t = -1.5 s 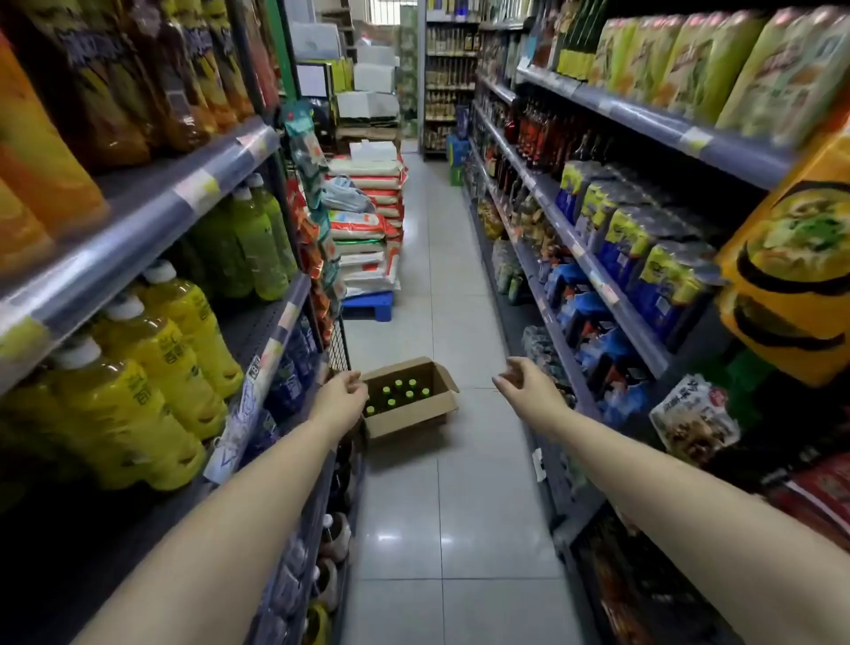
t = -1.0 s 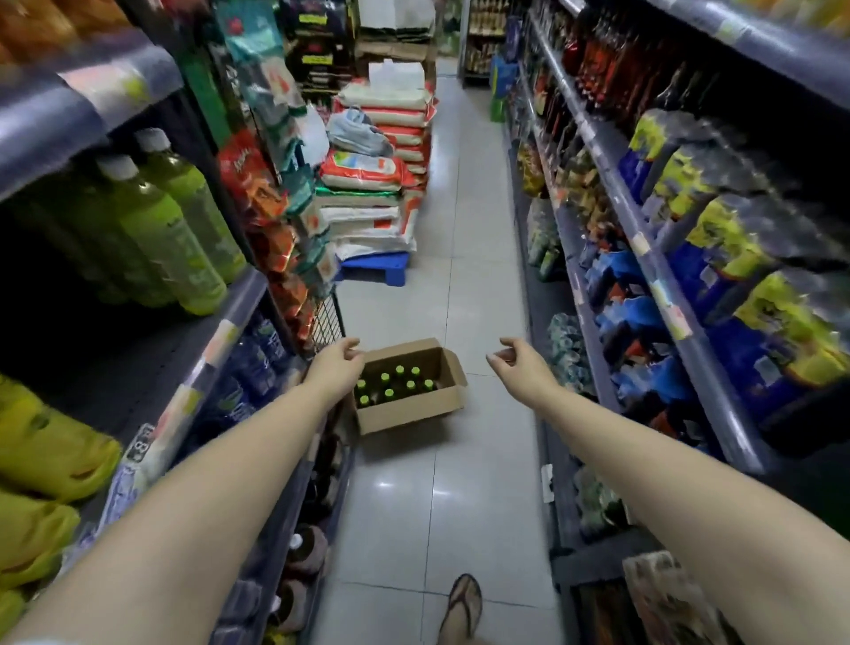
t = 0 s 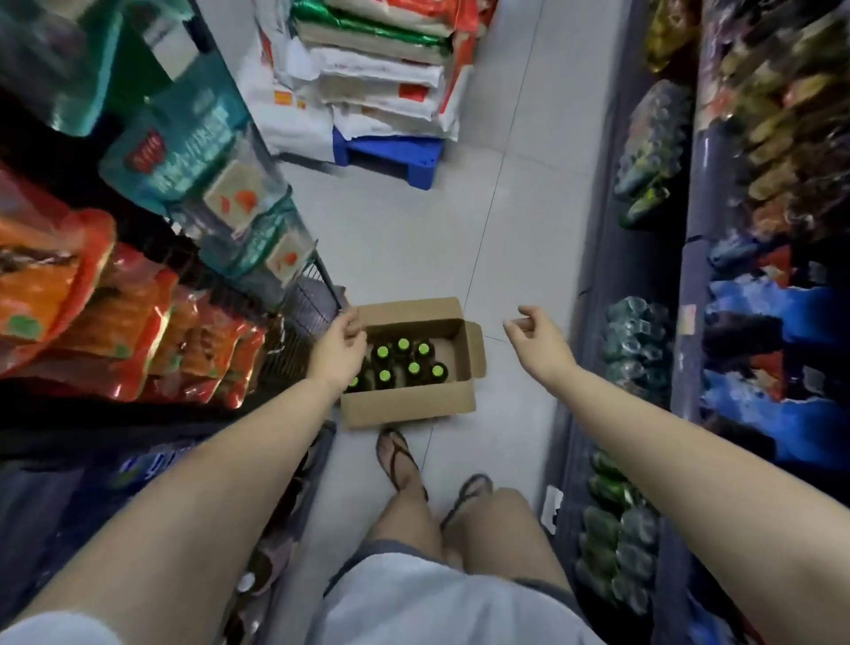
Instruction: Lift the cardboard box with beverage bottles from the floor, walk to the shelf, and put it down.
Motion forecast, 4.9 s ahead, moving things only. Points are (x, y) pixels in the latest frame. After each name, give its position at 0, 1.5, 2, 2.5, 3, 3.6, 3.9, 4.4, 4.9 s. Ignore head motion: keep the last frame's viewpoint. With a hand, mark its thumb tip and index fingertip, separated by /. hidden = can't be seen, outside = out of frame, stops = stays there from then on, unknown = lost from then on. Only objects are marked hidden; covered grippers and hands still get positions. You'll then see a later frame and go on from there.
open cardboard box: (409, 363) (408, 363) (410, 363) (452, 350) (518, 310) (499, 279) (477, 348) outside outside
green tea bottle with green cap: (424, 354) (422, 348) (426, 345) (458, 321) (543, 246) (475, 204) (430, 281) outside outside
green tea bottle with green cap: (437, 374) (434, 368) (439, 360) (478, 351) (588, 314) (576, 239) (535, 272) outside outside
green tea bottle with green cap: (414, 374) (412, 365) (418, 362) (452, 345) (536, 298) (517, 260) (492, 324) outside outside
green tea bottle with green cap: (404, 350) (402, 343) (406, 347) (432, 328) (494, 258) (440, 258) (421, 354) outside outside
green tea bottle with green cap: (385, 379) (385, 373) (392, 364) (421, 350) (468, 304) (453, 327) (470, 410) outside outside
green tea bottle with green cap: (382, 355) (382, 352) (384, 344) (406, 321) (438, 241) (368, 274) (368, 413) outside outside
left hand: (361, 335)/(357, 318) (346, 373)/(338, 346) (348, 376)/(343, 348) (366, 362)/(362, 328) (345, 326)/(349, 243) (337, 419)/(269, 350) (411, 565)/(325, 553) outside outside
right hand: (508, 319)/(519, 308) (461, 351)/(469, 329) (471, 348)/(472, 325) (522, 332)/(523, 303) (671, 274)/(689, 207) (610, 142)/(593, 65) (504, 156)/(451, 101) (313, 504)/(204, 623) outside

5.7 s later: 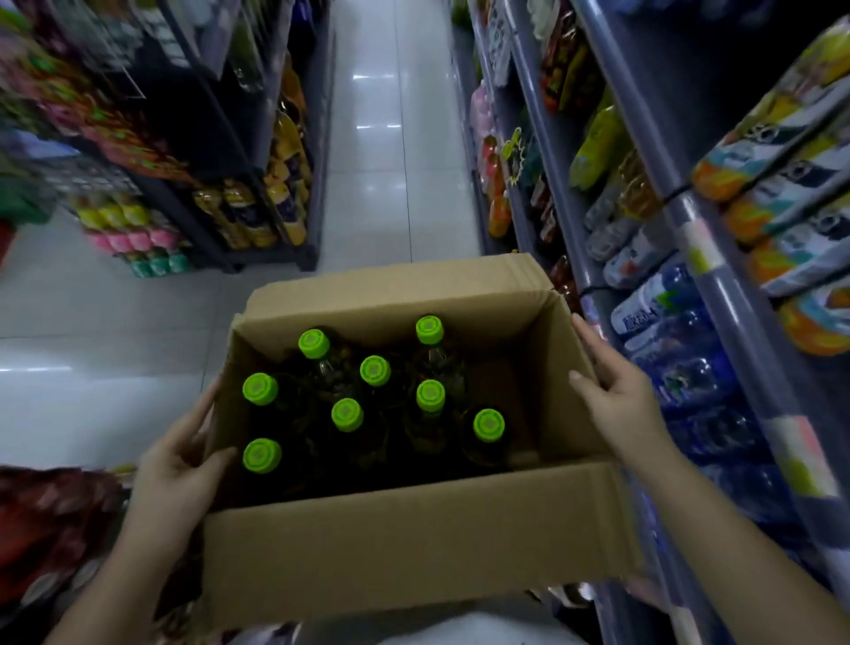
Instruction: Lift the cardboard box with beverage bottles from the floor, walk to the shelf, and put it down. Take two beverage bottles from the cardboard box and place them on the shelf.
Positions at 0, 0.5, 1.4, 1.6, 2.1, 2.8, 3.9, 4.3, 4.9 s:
open cardboard box: (412, 432) (405, 281) (410, 126) (403, 107) (398, 108) (405, 183) (407, 202) stops
green tea bottle with green cap: (436, 366) (424, 195) (428, 27) (415, 15) (403, 40) (411, 145) (416, 165) (417, 168) (421, 179)
green tea bottle with green cap: (485, 440) (458, 231) (454, 35) (436, 19) (419, 42) (421, 153) (419, 165) (420, 168) (427, 186)
green tea bottle with green cap: (428, 420) (417, 226) (425, 40) (411, 25) (399, 47) (407, 155) (407, 169) (406, 168) hidden
green tea bottle with green cap: (379, 388) (380, 226) (393, 62) (385, 48) (382, 66) (395, 159) (404, 173) stops
green tea bottle with green cap: (356, 436) (362, 263) (382, 91) (375, 73) (373, 85) (389, 175) (391, 191) stops
green tea bottle with green cap: (327, 371) (339, 210) (362, 50) (358, 37) (360, 57) (379, 154) (389, 176) stops
left hand: (239, 454)/(225, 379) (269, 253)/(263, 196) (314, 63)/(309, 14) (313, 47)/(310, 2) (327, 57)/(324, 29) (359, 159)/(354, 145) (374, 165)/(371, 154) (419, 172)/(416, 161) (423, 182)/(421, 174)
right hand: (571, 375)/(573, 316) (528, 200)/(528, 149) (504, 31)/outside (485, 18)/outside (457, 43)/(459, 23) (448, 148)/(449, 135) (439, 169)/(447, 154) (420, 172)/(428, 160) (423, 191)/(426, 186)

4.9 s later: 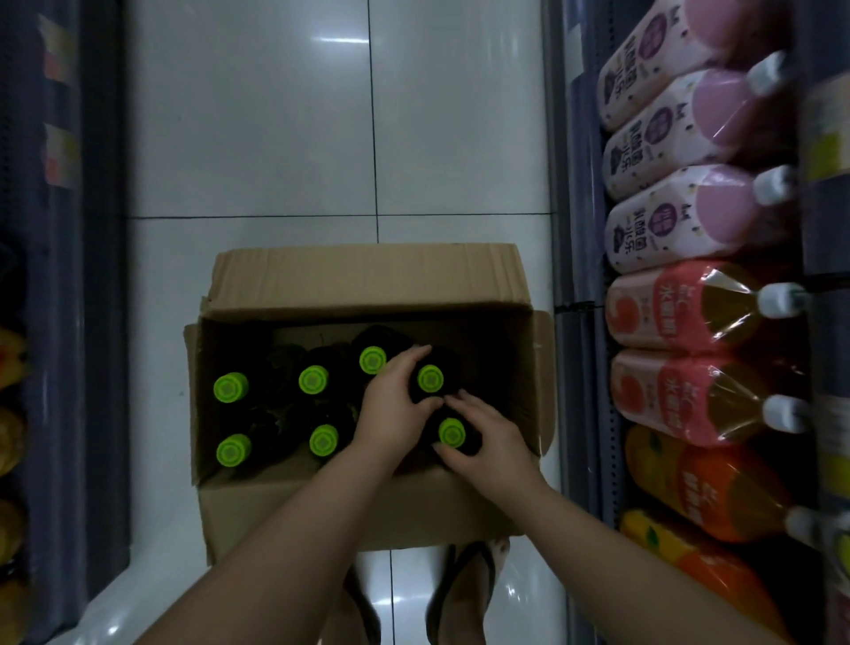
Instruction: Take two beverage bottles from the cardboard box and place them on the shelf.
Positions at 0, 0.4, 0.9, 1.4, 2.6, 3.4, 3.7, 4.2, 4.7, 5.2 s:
green tea bottle with green cap: (452, 432) (462, 429) (555, 439) hidden hidden hidden hidden hidden hidden hidden
left hand: (438, 399)/(430, 345) (436, 390)/(440, 350) (482, 378)/(477, 327) unknown
right hand: (437, 445)/(444, 392) (440, 438)/(454, 379) (570, 457)/(571, 376) unknown

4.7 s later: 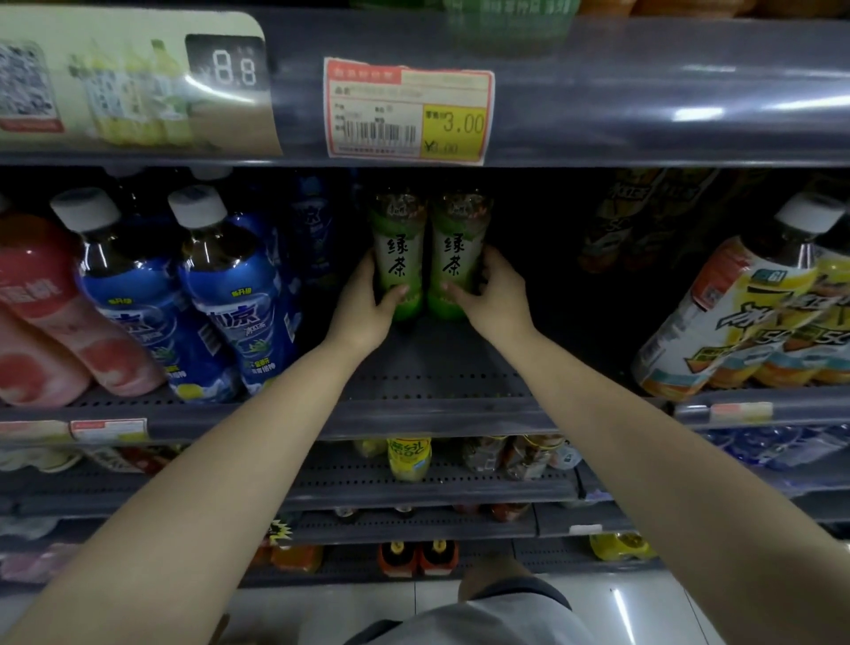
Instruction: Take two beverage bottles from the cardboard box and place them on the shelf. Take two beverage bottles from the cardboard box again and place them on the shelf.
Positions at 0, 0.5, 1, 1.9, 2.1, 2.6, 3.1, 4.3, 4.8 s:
left hand: (405, 282)/(384, 242) (395, 296)/(360, 259) (114, 526)/(125, 475) outside outside outside outside outside outside
right hand: (441, 282)/(463, 248) (443, 292)/(480, 259) (61, 452)/(97, 416) outside outside outside outside outside outside

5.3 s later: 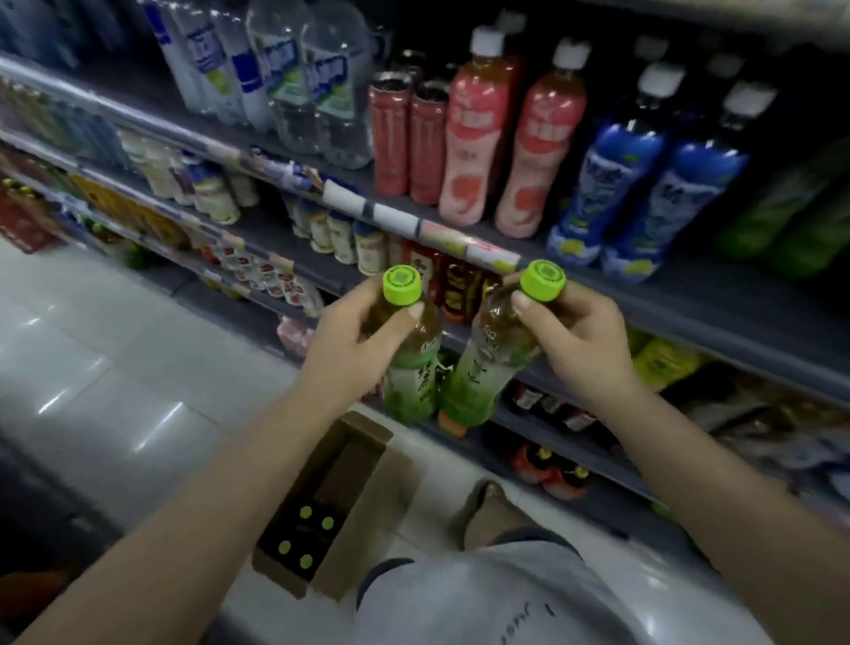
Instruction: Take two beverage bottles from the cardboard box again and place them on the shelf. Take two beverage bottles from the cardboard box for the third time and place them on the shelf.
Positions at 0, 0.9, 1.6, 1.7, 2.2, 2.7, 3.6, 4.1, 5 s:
green tea bottle with green cap: (408, 348) outside outside outside outside outside outside (833, 207) (833, 207)
green tea bottle with green cap: (494, 352) outside outside outside outside outside outside outside outside
left hand: (422, 304)/(427, 286) outside outside outside outside (815, 269)/(777, 216) (761, 275)/(736, 221) (545, 326)/(543, 295) (231, 490)/(220, 485)
right hand: (512, 295)/(504, 285) outside outside outside outside outside (824, 285)/outside (658, 278)/(637, 270) (230, 420)/(227, 417)

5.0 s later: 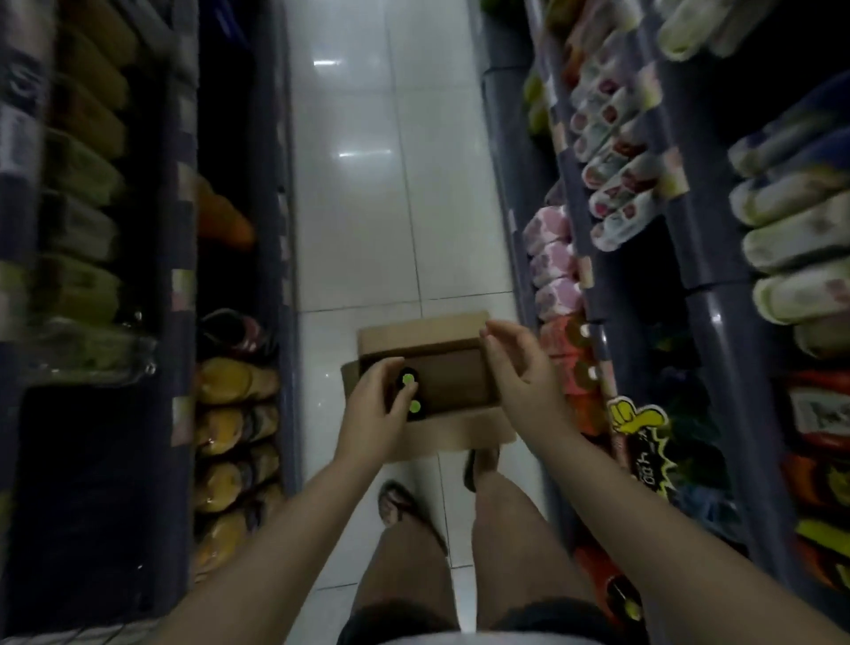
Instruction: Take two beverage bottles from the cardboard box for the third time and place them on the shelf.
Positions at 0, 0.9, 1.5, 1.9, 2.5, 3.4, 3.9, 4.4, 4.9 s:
green tea bottle with green cap: (414, 407) (414, 407) (413, 406) (409, 401) (423, 339) hidden hidden hidden hidden
green tea bottle with green cap: (409, 383) (409, 383) (408, 380) (413, 373) (459, 330) hidden hidden hidden hidden
left hand: (411, 382)/(405, 360) (406, 399)/(397, 389) (420, 407)/(405, 389) (417, 403)/(412, 389) (436, 339)/(432, 324) unknown
right hand: (486, 340)/(482, 323) (414, 371)/(413, 358) (406, 391)/(400, 370) (412, 382)/(407, 368) (462, 335)/(459, 314) unknown

